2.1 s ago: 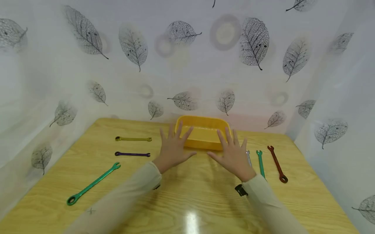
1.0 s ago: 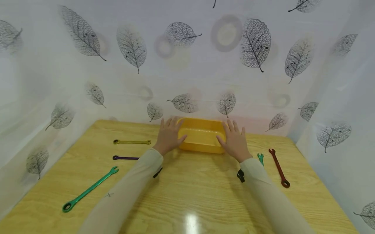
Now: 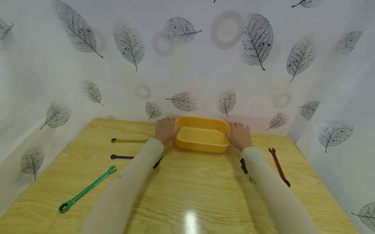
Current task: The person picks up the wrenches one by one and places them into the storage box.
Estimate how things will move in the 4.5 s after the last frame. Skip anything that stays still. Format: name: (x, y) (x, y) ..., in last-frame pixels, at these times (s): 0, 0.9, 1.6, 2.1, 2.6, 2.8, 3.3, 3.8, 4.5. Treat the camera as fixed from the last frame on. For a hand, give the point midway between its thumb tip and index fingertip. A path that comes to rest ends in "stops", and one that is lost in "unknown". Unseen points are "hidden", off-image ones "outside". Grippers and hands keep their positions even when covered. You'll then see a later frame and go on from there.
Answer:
yellow plastic storage box: (202, 135) (203, 135) (202, 136) (201, 137) (200, 140) (200, 142) (199, 147) (199, 152) (198, 157)
left hand: (177, 123) (176, 124) (175, 125) (174, 127) (173, 129) (173, 131) (170, 136) (169, 141) (168, 146)
right hand: (228, 128) (229, 130) (229, 131) (229, 132) (228, 136) (228, 137) (228, 142) (229, 148) (229, 153)

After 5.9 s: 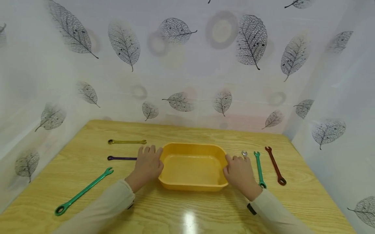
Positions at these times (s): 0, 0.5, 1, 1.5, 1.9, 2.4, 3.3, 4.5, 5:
left hand: (160, 157) (159, 158) (162, 147) (166, 142) (167, 143) stops
right hand: (227, 165) (228, 166) (228, 166) (227, 165) (228, 166) (228, 166) (229, 167) (229, 165) (235, 157)

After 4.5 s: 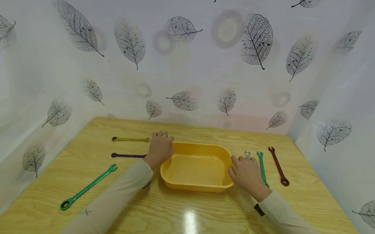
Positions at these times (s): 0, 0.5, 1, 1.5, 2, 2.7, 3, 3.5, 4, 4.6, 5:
right hand: (232, 165) (238, 157) (252, 149) (266, 149) (272, 151) (276, 154) (278, 157) (278, 159) (278, 165) stops

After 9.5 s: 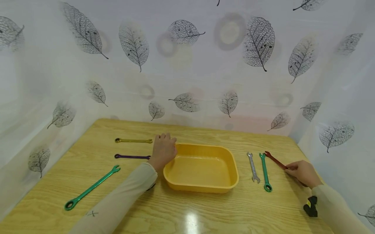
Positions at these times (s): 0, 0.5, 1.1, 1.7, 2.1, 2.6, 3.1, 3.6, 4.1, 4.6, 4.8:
red wrench: (285, 168) (284, 164) (288, 156) (277, 145) (265, 143) (250, 143) (234, 143) (224, 145) (214, 147) (206, 147) (203, 147)
right hand: (286, 170) (289, 169) (294, 163) (282, 151) (270, 148) (257, 148) (242, 147) (232, 149) (222, 150) (214, 150) (211, 150)

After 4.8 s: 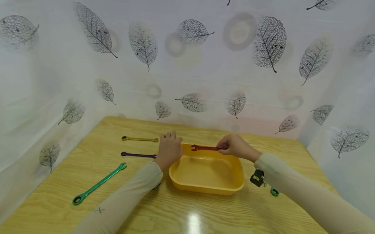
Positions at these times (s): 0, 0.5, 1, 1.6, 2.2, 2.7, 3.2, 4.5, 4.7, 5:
red wrench: (210, 148) (205, 150) (201, 152) (198, 154) (198, 155) (199, 156) (199, 156) (198, 159) stops
right hand: (218, 151) (213, 151) (208, 153) (203, 155) (204, 157) stops

